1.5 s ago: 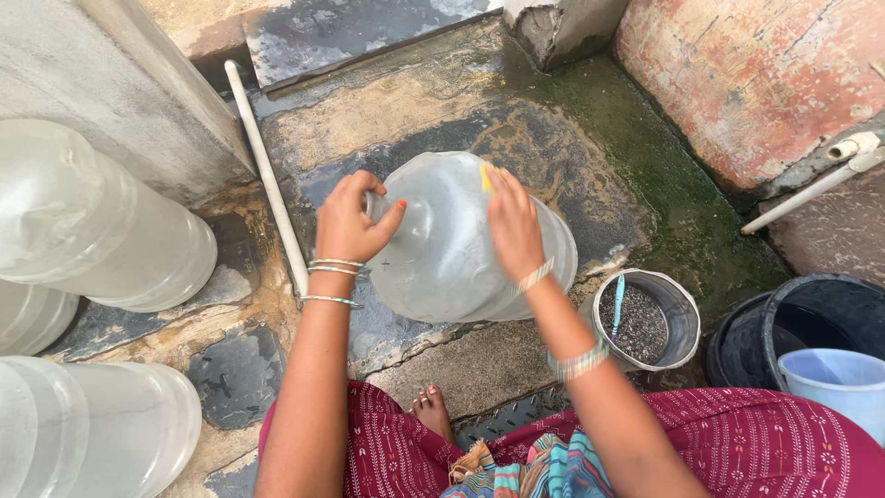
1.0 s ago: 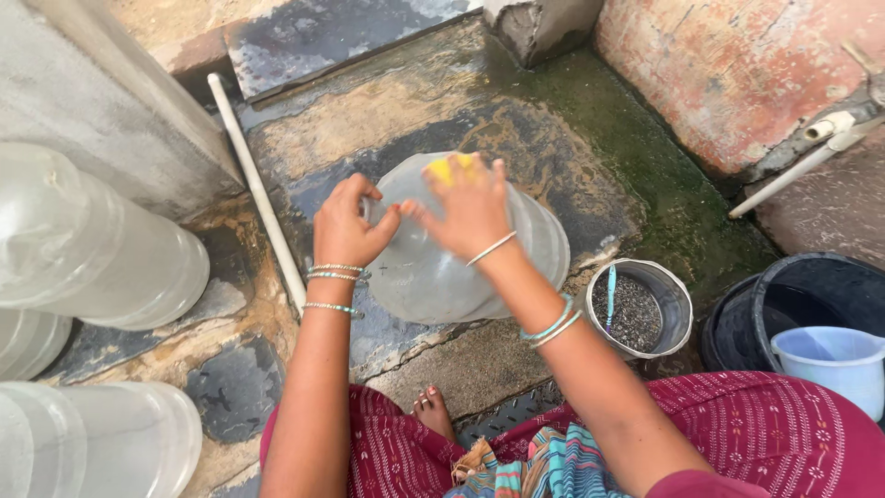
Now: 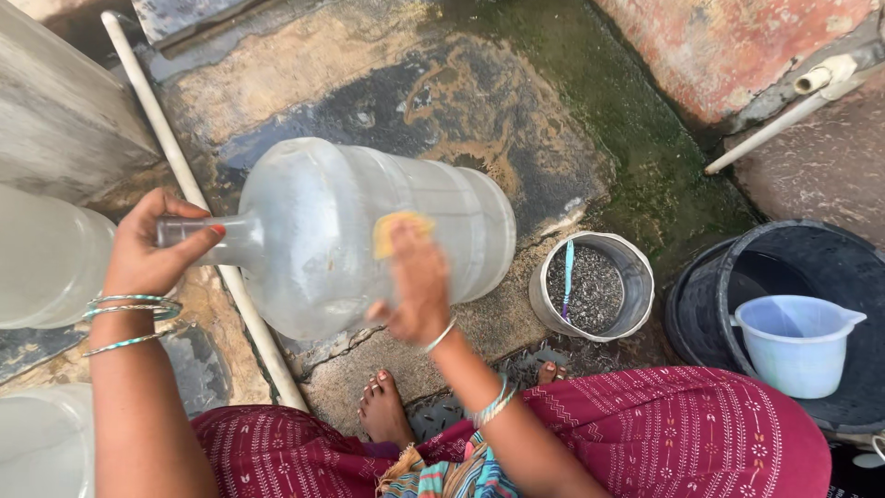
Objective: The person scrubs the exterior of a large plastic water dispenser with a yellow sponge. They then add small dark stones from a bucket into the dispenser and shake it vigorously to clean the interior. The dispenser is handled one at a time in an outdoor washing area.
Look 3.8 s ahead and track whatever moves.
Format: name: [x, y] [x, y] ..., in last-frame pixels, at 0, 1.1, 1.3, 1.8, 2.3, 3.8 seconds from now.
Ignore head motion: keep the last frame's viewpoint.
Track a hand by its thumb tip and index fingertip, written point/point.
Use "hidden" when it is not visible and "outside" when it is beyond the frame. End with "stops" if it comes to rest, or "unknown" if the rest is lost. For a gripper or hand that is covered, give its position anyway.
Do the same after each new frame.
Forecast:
large clear plastic water jug: [366, 235] [366, 225] [366, 222] [365, 211] [367, 210] [370, 232]
yellow sponge: [401, 232] [469, 211] [361, 253] [373, 229] hidden [512, 225]
left hand: [218, 233]/[199, 223] [226, 216]/[199, 215] [229, 214]/[202, 215] [225, 206]/[199, 208] [226, 201]/[200, 206] [218, 205]/[189, 197]
right hand: [382, 309]/[403, 233] [437, 234]/[450, 232] [355, 341]/[360, 263] [362, 321]/[368, 245] [547, 214]/[502, 215] [498, 226]/[513, 208]

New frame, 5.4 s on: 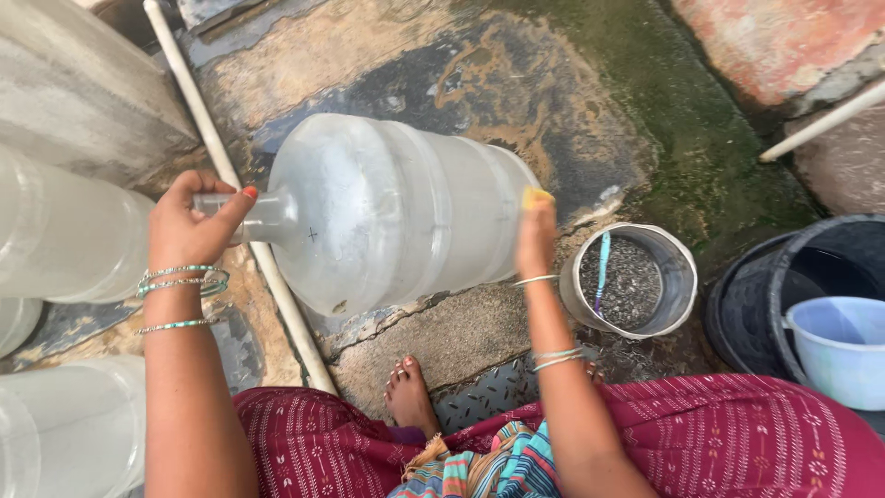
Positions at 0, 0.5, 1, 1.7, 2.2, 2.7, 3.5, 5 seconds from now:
large clear plastic water jug: [391, 212] [391, 215] [391, 203] [395, 217] [389, 225] [385, 217] [380, 234] [385, 210]
yellow sponge: [536, 202] [536, 206] [445, 220] [500, 202] [541, 201] [529, 191] [505, 215] [497, 240]
left hand: [250, 194]/[226, 197] [250, 198]/[226, 204] [247, 184]/[222, 194] [248, 187]/[222, 192] [256, 195]/[220, 195] [235, 184]/[215, 189] [474, 199]/[460, 163] [470, 173]/[465, 151]
right hand: [541, 195]/[528, 186] [520, 211]/[540, 191] [430, 279]/[451, 219] [483, 222]/[499, 189] [521, 202]/[531, 181] [504, 197]/[532, 181] [478, 247]/[511, 213] [504, 222]/[491, 234]

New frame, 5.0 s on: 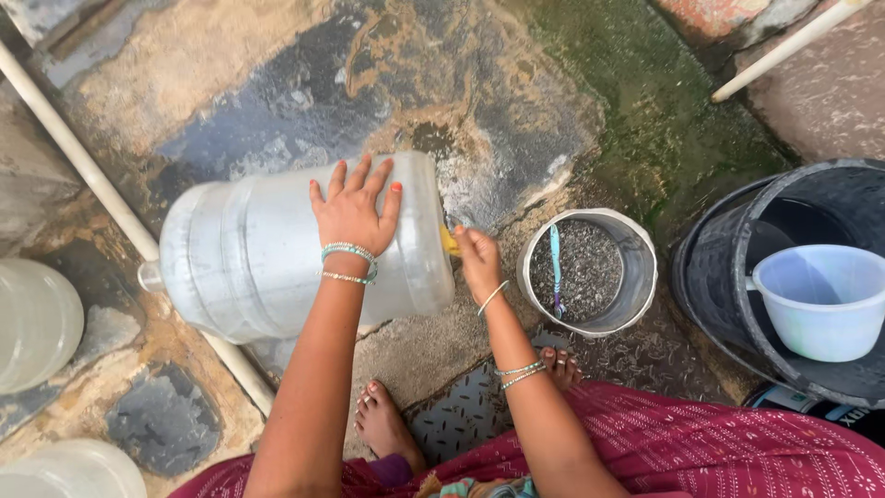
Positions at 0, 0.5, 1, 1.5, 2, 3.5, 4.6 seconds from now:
large clear plastic water jug: [304, 249] [296, 245] [307, 239] [315, 233] [334, 271] [364, 276] [391, 259]
yellow sponge: [449, 241] [443, 248] [436, 256] [459, 276] [371, 195] [482, 210] [398, 217]
left hand: [397, 186]/[388, 156] [394, 174]/[385, 152] [396, 162]/[398, 143] [390, 157]/[399, 135] [336, 194]/[321, 160] [262, 287]/[246, 268] [292, 282]/[267, 265]
right hand: [454, 221]/[443, 234] [455, 253]/[453, 257] [423, 300]/[422, 260] [454, 294]/[419, 290] [368, 202]/[376, 165] [447, 241]/[494, 198] [393, 267]/[413, 210]

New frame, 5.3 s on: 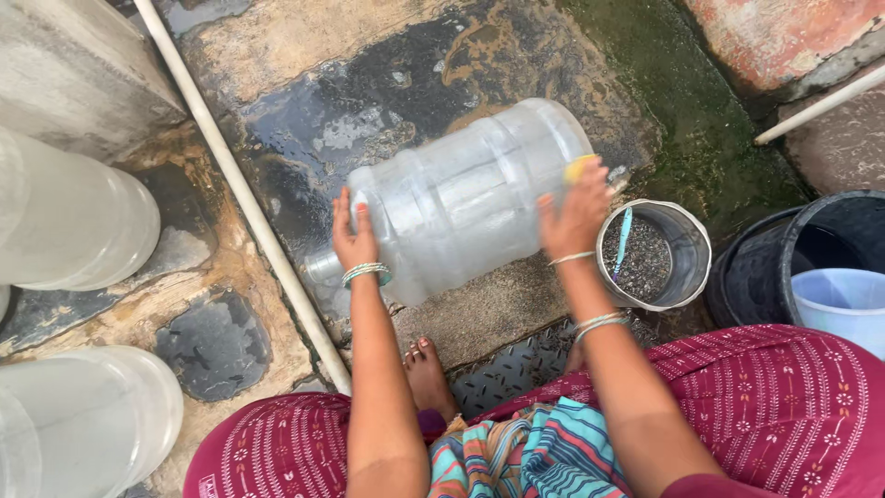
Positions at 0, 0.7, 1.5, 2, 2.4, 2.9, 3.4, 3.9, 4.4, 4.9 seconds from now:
large clear plastic water jug: [456, 202] [465, 202] [467, 195] [456, 198] [459, 207] [462, 207] [459, 200] [451, 207] [454, 203] [443, 188]
yellow sponge: [581, 170] [433, 186] [423, 226] [593, 165] [385, 192] [515, 190] [604, 195] [582, 169] [503, 188] [576, 180]
left hand: [363, 206]/[344, 190] [369, 213]/[339, 201] [361, 194]/[340, 188] [357, 215]/[334, 212] [364, 208]/[334, 202] [359, 197]/[337, 193] [335, 213]/[327, 202] [355, 209]/[324, 207] [354, 198]/[323, 197] [507, 169]/[477, 133]
right hand: [544, 192]/[587, 161] [398, 240]/[417, 191] [413, 283]/[421, 234] [558, 169]/[588, 171] [377, 239]/[381, 201] [473, 228]/[505, 190] [595, 200]/[598, 195] [554, 191]/[570, 172] [502, 193]/[501, 193] [579, 194]/[575, 172]

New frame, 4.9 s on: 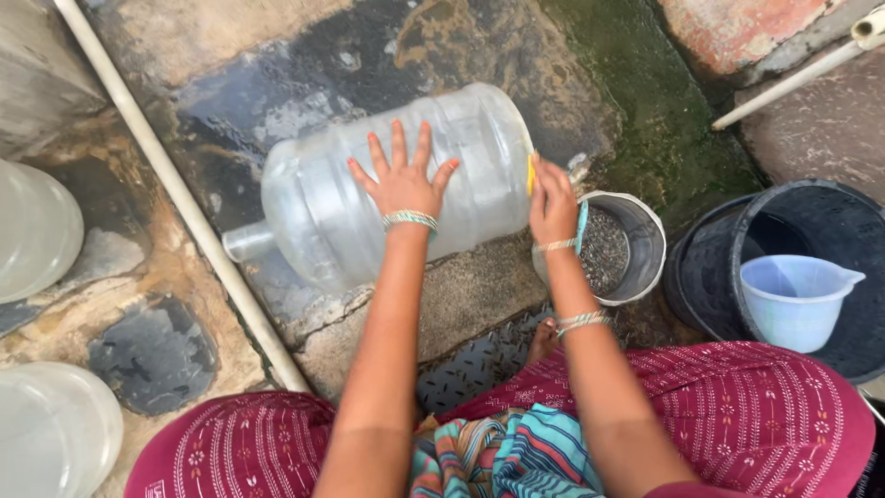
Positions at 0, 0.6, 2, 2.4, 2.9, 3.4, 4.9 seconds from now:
large clear plastic water jug: [394, 187] [400, 194] [379, 146] [461, 186] [420, 183] [479, 201] [545, 239]
yellow sponge: [531, 174] [517, 178] [489, 286] [489, 286] [489, 286] hidden hidden
teal and purple toothbrush: [582, 224] [582, 224] hidden [630, 257] [664, 253] stops
handful of small dark stones: hidden hidden hidden hidden hidden [551, 260] [773, 232]
left hand: [460, 165]/[426, 127] [454, 168]/[425, 133] [280, 111]/[204, 95] [461, 152]/[419, 89] [437, 170]/[409, 112] [517, 219]/[509, 145] [646, 262]/[671, 198]
right hand: [536, 187]/[532, 164] [520, 190]/[524, 164] [581, 216]/[581, 215] [634, 214]/[617, 212] [550, 248]/[609, 209] [549, 279]/[554, 247] [841, 208]/[828, 205]

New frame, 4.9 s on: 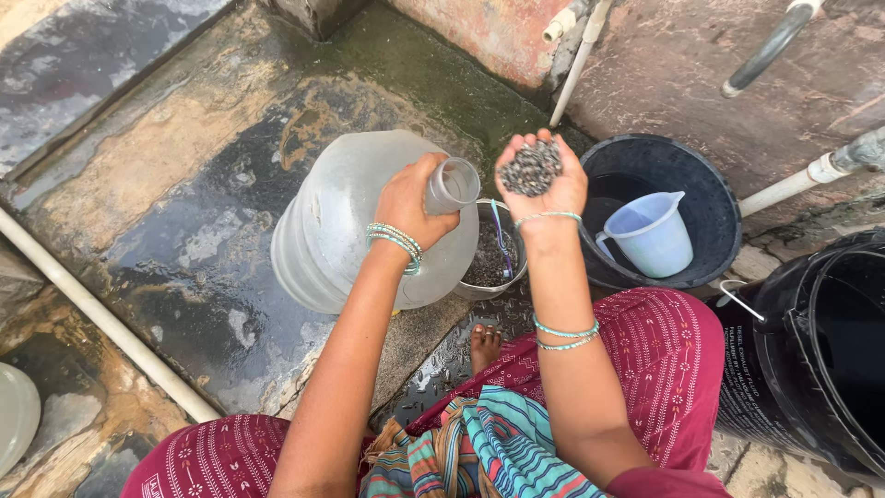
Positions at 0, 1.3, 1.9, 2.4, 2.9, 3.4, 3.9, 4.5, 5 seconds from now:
large clear plastic water jug: [376, 221] [366, 224] [348, 210] [307, 205] [323, 203] [336, 200] [358, 207] [373, 226] [364, 224]
handful of small dark stones: [531, 167] [484, 172] hidden hidden hidden hidden hidden hidden hidden
handful of small dark stones: hidden hidden hidden hidden hidden [476, 237] [497, 232] [504, 168] [488, 166]
left hand: [454, 214]/[444, 165] [459, 218]/[447, 161] [403, 209]/[389, 159] [342, 220]/[321, 174] [367, 213]/[349, 166] [379, 212]/[365, 164] [408, 217]/[396, 167] [450, 221]/[444, 169] [452, 227]/[444, 167]
right hand: [558, 137]/[547, 138] [533, 134]/[474, 147] [484, 202]/[475, 210] [457, 278]/[454, 250] [448, 267]/[446, 260] [483, 216]/[480, 223] [504, 207]/[500, 209] [544, 134]/[519, 135] [523, 137]/[496, 137]

